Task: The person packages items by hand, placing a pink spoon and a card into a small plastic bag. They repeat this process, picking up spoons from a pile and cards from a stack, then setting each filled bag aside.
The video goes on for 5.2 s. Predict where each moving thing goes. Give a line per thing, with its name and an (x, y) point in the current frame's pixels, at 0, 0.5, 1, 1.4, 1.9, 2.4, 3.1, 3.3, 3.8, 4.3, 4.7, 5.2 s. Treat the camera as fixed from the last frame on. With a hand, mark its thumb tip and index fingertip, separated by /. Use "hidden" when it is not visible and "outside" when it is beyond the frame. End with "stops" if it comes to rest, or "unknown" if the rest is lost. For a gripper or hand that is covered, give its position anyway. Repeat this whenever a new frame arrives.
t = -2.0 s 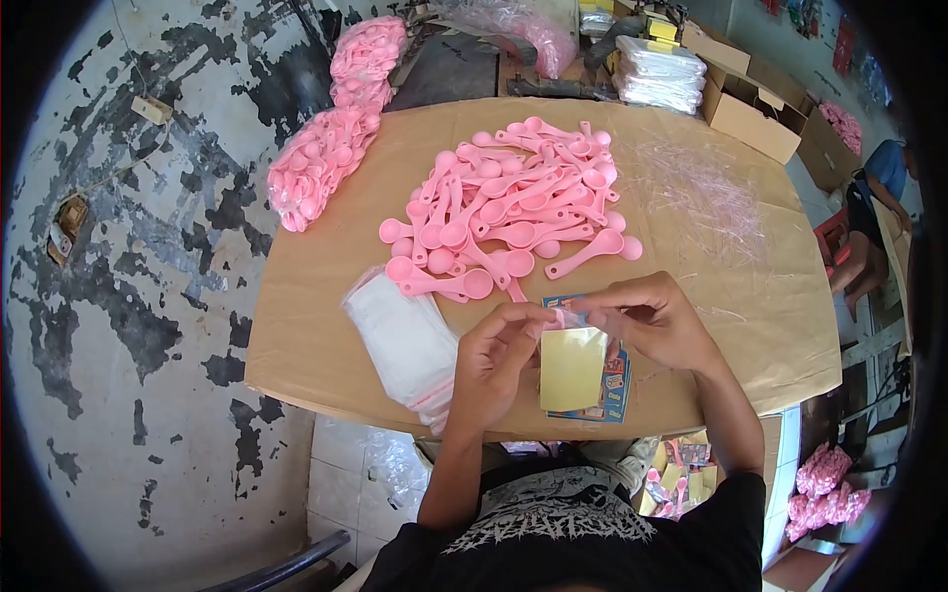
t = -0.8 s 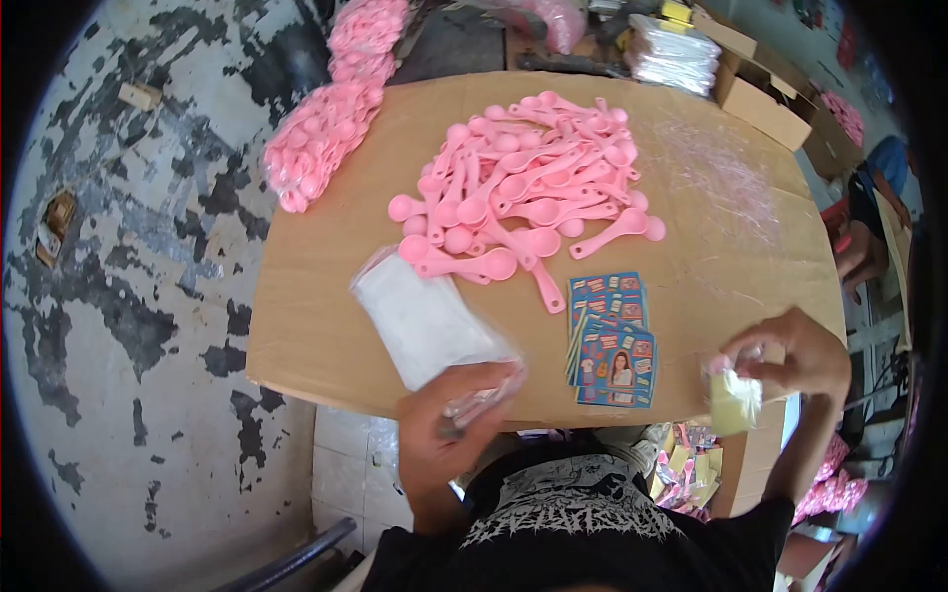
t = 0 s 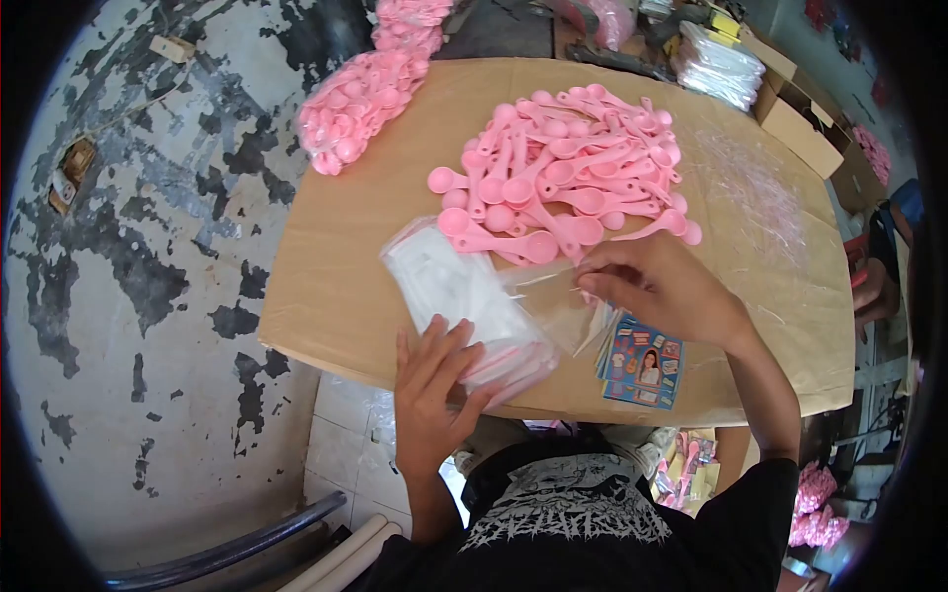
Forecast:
small clear plastic bag: (545, 300) (554, 301) (544, 301) (511, 296) (555, 280) (608, 326) (561, 358) (561, 343) (563, 318) (631, 304) (680, 336) (652, 345)
blue picture card with yellow back: (643, 369) (647, 359) (674, 291) (643, 309) (636, 335) (617, 331) (538, 365) (525, 346) (534, 324) (624, 303) (669, 347) (644, 372)
pink plastic spoon: (653, 228) (653, 228) (653, 228) (653, 228) (653, 228) (653, 228) (653, 228) (639, 234) (700, 296) (663, 309) (675, 322) (663, 326)
left hand: (490, 383)/(475, 345) (585, 317)/(582, 287) (564, 287)/(577, 269) (585, 291)/(585, 259) (599, 310)/(612, 296) (611, 329)/(624, 295) (614, 386)/(589, 323) (594, 365)/(562, 293) (592, 336)/(560, 273) (570, 336)/(593, 266) (676, 357)/(628, 260) (646, 362)/(653, 324)
right hand: (590, 287)/(591, 284) (674, 351)/(677, 325) (687, 307)/(681, 297) (662, 323)/(654, 322) (652, 342)/(642, 325) (645, 343)/(639, 321) (655, 320)/(644, 306) (652, 241)/(645, 222) (719, 294)/(716, 295) (709, 302)/(713, 277) (719, 297)/(720, 291) (677, 279)/(670, 268)

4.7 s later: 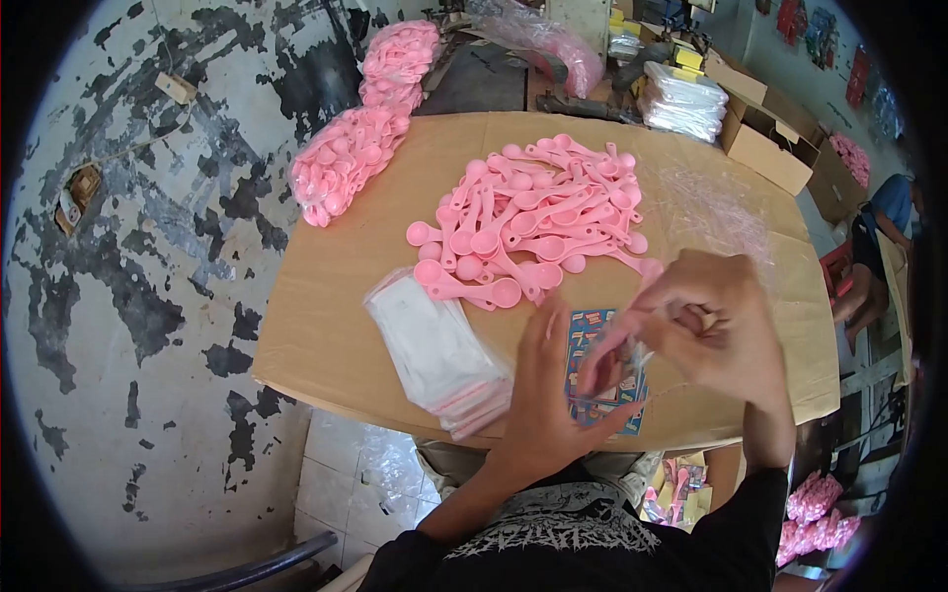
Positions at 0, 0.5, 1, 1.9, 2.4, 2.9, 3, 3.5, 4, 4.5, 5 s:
small clear plastic bag: (610, 360) (598, 371) (583, 377) (557, 400) (560, 373) (569, 376) (568, 376) (571, 382) (571, 373) (577, 370) (606, 354)
blue picture card with yellow back: (600, 370) (594, 396) (583, 403) (557, 426) (561, 394) (569, 397) (567, 397) (569, 406) (571, 395) (576, 392) (605, 370)
pink plastic spoon: (610, 349) (614, 354) (607, 362) (578, 395) (583, 359) (593, 361) (590, 359) (591, 372) (592, 360) (590, 349) (622, 331)
left hand: (622, 382)/(563, 298) (595, 388)/(603, 354) (549, 350)/(545, 301) (517, 360)/(533, 318) (525, 335)/(532, 291) (540, 336)/(547, 295) (534, 337)/(542, 295) (531, 347)/(540, 305) (539, 338)/(546, 299) (554, 342)/(563, 316) (588, 354)/(579, 304)
right hand: (645, 323)/(646, 318) (613, 312)/(607, 302) (595, 314)/(593, 291) (757, 303)/(765, 306) (708, 270)/(711, 270) (720, 285)/(712, 265) (725, 316)/(713, 297) (695, 414)/(680, 411) (689, 317)/(694, 280) (596, 345)/(585, 331) (640, 323)/(629, 317)

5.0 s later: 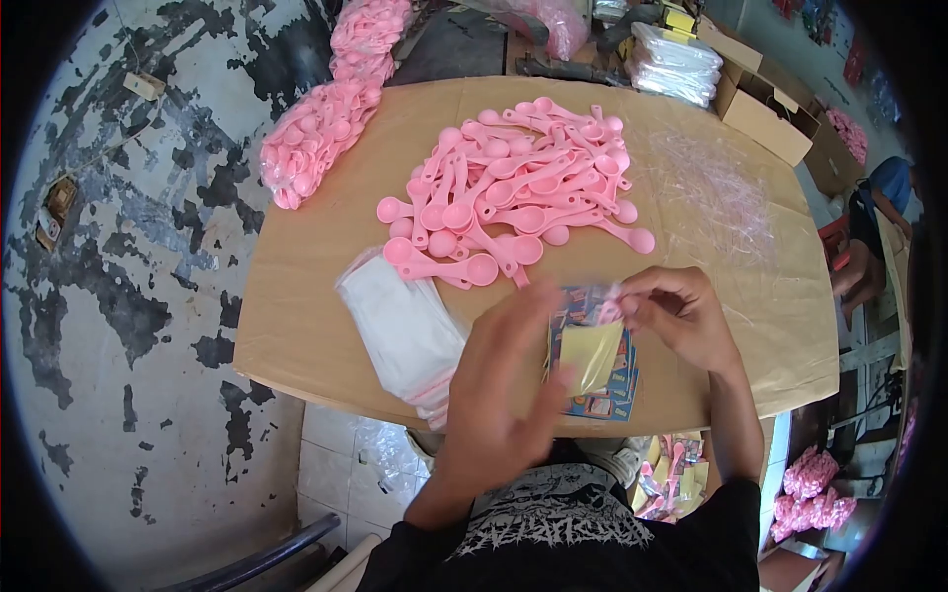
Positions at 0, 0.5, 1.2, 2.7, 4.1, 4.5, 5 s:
small clear plastic bag: (590, 340) (598, 337) (602, 322) (578, 385) hidden hidden hidden
blue picture card with yellow back: (588, 358) (596, 351) (601, 335) (576, 394) hidden hidden hidden
pink plastic spoon: (607, 315) (616, 301) (618, 297) (599, 347) hidden hidden hidden
small clear plastic bag: hidden hidden hidden hidden (450, 342) (516, 382) (487, 330)
blue picture card with yellow back: (595, 369) (595, 369) (595, 369) (595, 369) (595, 369) (595, 369) (602, 316)
left hand: (564, 348)/(553, 290) (704, 572)/(720, 543) (637, 435)/(641, 408) (536, 354)/(561, 354) (428, 399)/(415, 369) (520, 373)/(536, 340) (498, 331)/(506, 314)
right hand: (628, 306)/(615, 298) (642, 298)/(624, 283) (634, 288)/(624, 280) (632, 353)/(612, 350) (474, 329)/(493, 323) (565, 387)/(558, 373) (627, 314)/(620, 305)

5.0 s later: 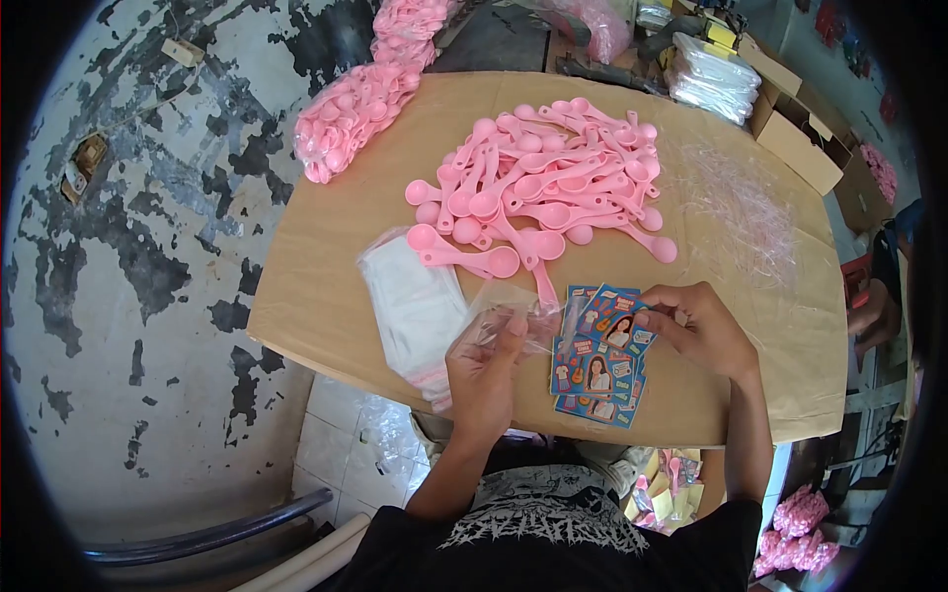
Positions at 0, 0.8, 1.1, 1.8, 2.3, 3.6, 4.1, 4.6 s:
small clear plastic bag: (501, 318) (514, 313) (564, 342) (432, 359) (413, 353) (610, 360) (601, 364) (597, 368)
blue picture card with yellow back: (616, 320) (571, 331) (569, 341) (396, 371) (384, 359) (607, 397) (591, 400) (592, 404)
pink plastic spoon: hidden hidden hidden (525, 246) (593, 275) (604, 360) (604, 355) (591, 374)
left hand: (512, 321)/(521, 305) (559, 324)/(569, 306) (577, 336)/(579, 293) (460, 368)/(407, 314) (430, 352)/(388, 303) (586, 376)/(600, 339) (582, 333)/(576, 286) (569, 336)/(585, 282)
right hand: (641, 319)/(635, 310) (605, 344)/(592, 325) (607, 349)/(599, 337) (515, 246)/(525, 220) (625, 287)/(611, 264) (616, 323)/(600, 290) (612, 303)/(606, 276) (726, 267)/(734, 257)

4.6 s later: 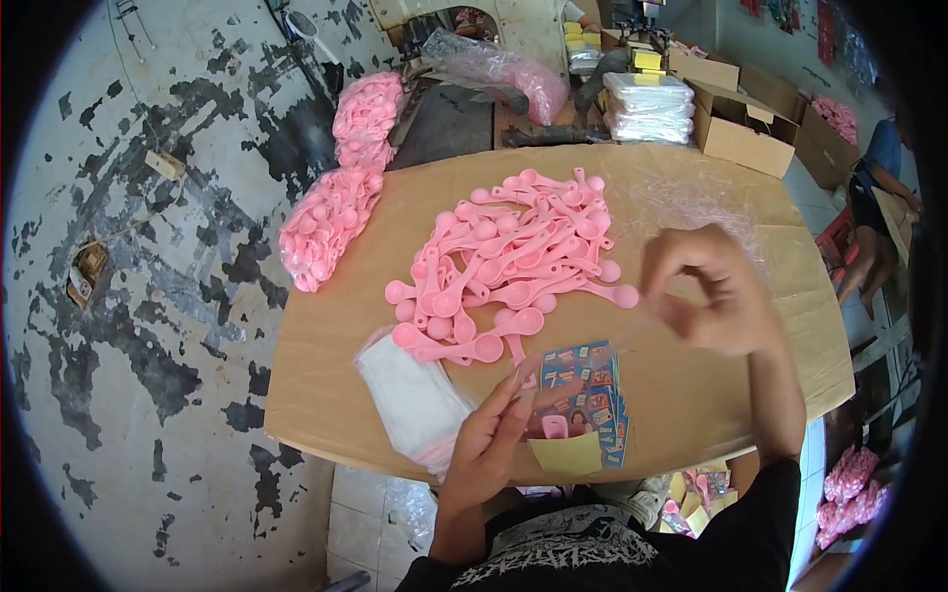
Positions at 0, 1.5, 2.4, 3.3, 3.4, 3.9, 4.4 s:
small clear plastic bag: (560, 423) (577, 393) (592, 414) hidden hidden hidden hidden
blue picture card with yellow back: (566, 453) (580, 403) (596, 427) hidden hidden hidden hidden
pink plastic spoon: (555, 429) (565, 364) (593, 388) hidden hidden hidden hidden
small clear plastic bag: hidden hidden hidden (468, 399) (449, 394) (465, 391) (467, 379)
blue picture card with yellow back: (548, 435) (548, 435) (548, 435) (548, 435) (548, 435) (573, 428) (582, 352)
left hand: (530, 402)/(537, 354) (540, 371)/(554, 354) (563, 431)/(554, 390) (432, 452)/(422, 433) (436, 453)/(418, 429) (472, 386)/(482, 359) (490, 374)/(486, 356)
right hand: (646, 317)/(652, 305) (614, 362)/(595, 362) (613, 394)/(603, 376) (476, 384)/(478, 377) (489, 382)/(489, 378) (590, 423)/(591, 397) (596, 363)/(592, 358)

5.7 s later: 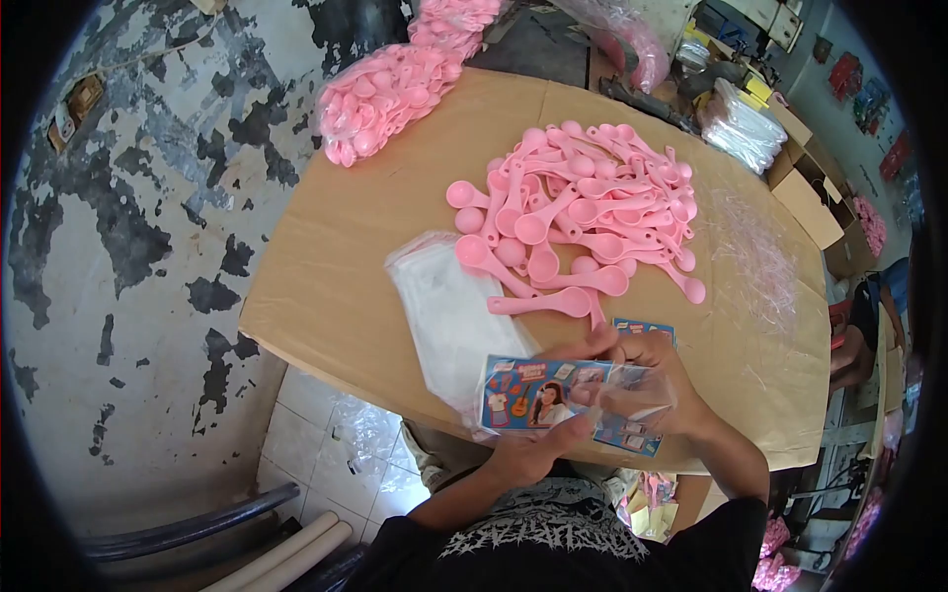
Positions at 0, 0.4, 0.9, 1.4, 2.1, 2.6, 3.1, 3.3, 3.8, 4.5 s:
small clear plastic bag: (570, 395) (477, 395) (491, 396) (582, 384) (744, 300) (679, 377) (666, 391) (666, 396) (650, 405) (642, 394)
blue picture card with yellow back: (545, 395) (450, 398) (467, 403) (566, 378) (726, 278) (673, 397) (661, 414) (660, 420) (644, 426) (636, 417)
pink plastic spoon: (584, 280) (587, 274) (669, 334) (608, 391) (746, 317) (677, 359) (668, 379) (669, 384) (656, 388) (649, 380)
left hand: (595, 417)/(584, 343) (509, 399)/(475, 345) (517, 400)/(478, 345) (564, 377)/(582, 323) (599, 398)/(596, 304) (665, 398)/(654, 346) (640, 346)/(641, 322) (652, 344)/(649, 309) (642, 351)/(633, 311) (626, 338)/(647, 321)
right hand: (589, 393)/(589, 382) (600, 289)/(595, 266) (664, 346)/(662, 347) (663, 408)/(656, 364) (781, 349)/(796, 356) (723, 335)/(735, 315) (698, 333)/(692, 307) (691, 337)/(692, 313) (670, 337)/(679, 323) (788, 315)/(782, 308)

